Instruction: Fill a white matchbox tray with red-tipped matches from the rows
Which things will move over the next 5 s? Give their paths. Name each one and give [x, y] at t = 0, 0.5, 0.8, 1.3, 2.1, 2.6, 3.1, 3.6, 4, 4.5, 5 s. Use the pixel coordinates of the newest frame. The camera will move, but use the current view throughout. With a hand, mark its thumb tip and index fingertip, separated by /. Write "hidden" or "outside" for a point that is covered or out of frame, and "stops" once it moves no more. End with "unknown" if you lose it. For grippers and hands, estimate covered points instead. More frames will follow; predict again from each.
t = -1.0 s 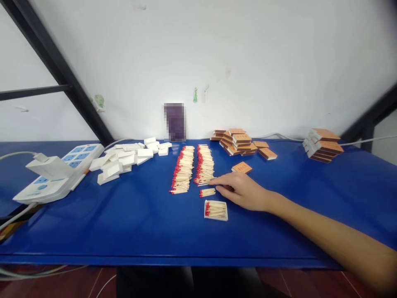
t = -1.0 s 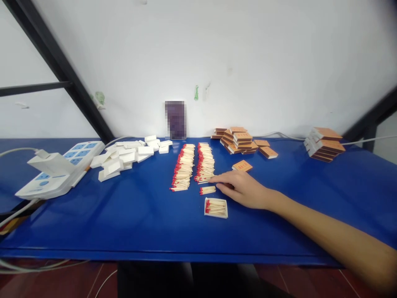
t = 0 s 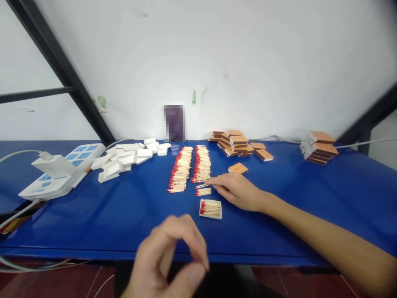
red-tipped match: hidden hidden [203, 180] [204, 181] [204, 180] [205, 185] [206, 187] [206, 187] hidden hidden hidden
left hand: [193, 239]/[190, 237] [192, 164]/[189, 167] [194, 174]/[191, 178] [195, 179]/[199, 179] [192, 176]/[196, 175] [192, 180]/[201, 179] [195, 185]/[202, 187] [197, 187]/[202, 190] [199, 184]/[200, 187] [193, 176]/[201, 178] [197, 175]/[204, 175]
right hand: [215, 187]/[205, 186] [216, 185]/[206, 184] [216, 180]/[210, 179] [215, 181]/[212, 178] [213, 181]/[213, 183] [213, 186]/[211, 187] [215, 190]/[213, 192] [214, 191]/[214, 194] [214, 191]/[213, 194] stops

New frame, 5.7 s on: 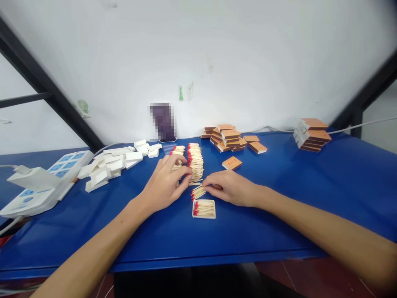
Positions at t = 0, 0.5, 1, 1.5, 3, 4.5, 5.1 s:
left hand: [190, 176]/[192, 175] [191, 183]/[192, 185] [191, 189]/[192, 192] [192, 189]/[193, 192] [197, 191]/[196, 191] stops

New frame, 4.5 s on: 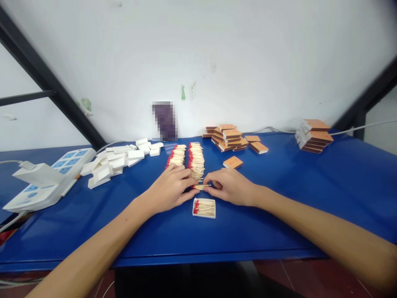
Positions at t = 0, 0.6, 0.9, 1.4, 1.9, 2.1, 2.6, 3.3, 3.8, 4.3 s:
small bunch of red-tipped matches: [200, 187] [201, 188] [200, 188] [201, 188] [202, 187] [202, 190] [203, 202] stops
left hand: [199, 191]/[197, 187] [199, 190]/[196, 189] [199, 189]/[197, 189] [198, 190]/[197, 190] [198, 189]/[197, 190] [198, 193]/[198, 193] [196, 207]/[200, 205] [196, 200]/[193, 202] [200, 204]/[197, 201] [202, 205]/[196, 203]
right hand: [205, 188]/[207, 190] [204, 189]/[207, 190] [204, 189]/[207, 192] [205, 190]/[207, 190] [206, 189]/[206, 189] [208, 193]/[209, 193] [211, 213]/[211, 208] [214, 205]/[214, 208] [210, 204]/[207, 205] [213, 203]/[206, 204]

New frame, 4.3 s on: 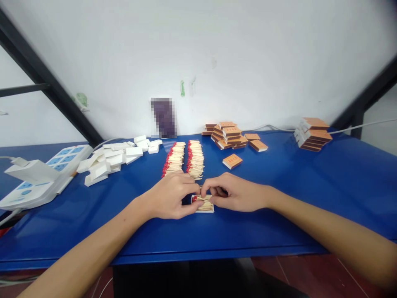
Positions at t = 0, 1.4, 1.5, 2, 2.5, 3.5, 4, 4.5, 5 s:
left hand: [202, 202]/[195, 201] [198, 193]/[195, 198] [198, 194]/[196, 197] [199, 196]/[194, 199] [202, 195]/[196, 198] [199, 196]/[196, 198] [195, 184]/[195, 184] [197, 187]/[197, 188] [199, 187]/[196, 188]
right hand: [213, 200]/[205, 202] [205, 195]/[204, 199] [206, 196]/[204, 199] [210, 203]/[201, 199] [204, 201]/[205, 202] [205, 199]/[208, 204] [207, 189]/[205, 185] [211, 186]/[210, 188] [209, 187]/[210, 189]

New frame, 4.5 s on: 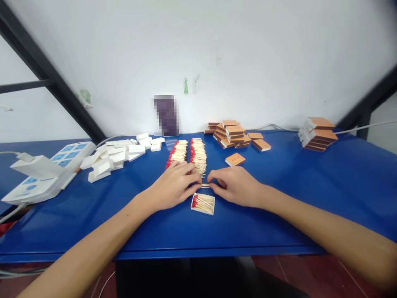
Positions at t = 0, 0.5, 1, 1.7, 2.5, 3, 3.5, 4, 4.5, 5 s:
white matchbox tray: [203, 204] [203, 204] [203, 204] [203, 204] [204, 199] [207, 196] [207, 195] [207, 195] stops
a few red-tipped matches: [205, 185] [204, 185] [204, 184] [205, 196] hidden hidden hidden hidden hidden hidden
left hand: [200, 185]/[200, 186] [201, 185]/[199, 186] [199, 184]/[197, 185] [203, 195]/[201, 197] [200, 204]/[206, 195] [206, 201]/[204, 195] [206, 202]/[205, 193] [206, 201]/[205, 198] [205, 197]/[208, 193] [205, 196]/[207, 192]
right hand: [214, 184]/[212, 187] [212, 185]/[212, 187] [210, 186]/[211, 187] [216, 201]/[217, 203] [213, 198]/[218, 200] [214, 192]/[217, 192] [211, 193]/[213, 194] [212, 191]/[213, 193] [211, 187]/[212, 189] [211, 187]/[212, 189]

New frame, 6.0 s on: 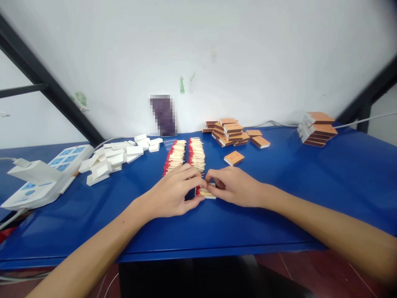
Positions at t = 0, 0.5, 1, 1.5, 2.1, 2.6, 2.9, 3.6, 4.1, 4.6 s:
left hand: [202, 196]/[205, 191] [203, 197]/[201, 195] [203, 197]/[202, 192] [205, 198]/[207, 189] [192, 176]/[196, 175] [187, 177]/[190, 178] [189, 181]/[190, 179] [189, 183]/[191, 178] [188, 183]/[191, 179] [190, 185]/[194, 178]
right hand: [208, 187]/[211, 188] [210, 188]/[211, 189] [211, 188]/[212, 189] [211, 185]/[216, 191] [214, 176]/[204, 177] [215, 177]/[203, 175] [215, 179]/[203, 178] [214, 181]/[201, 179] stops

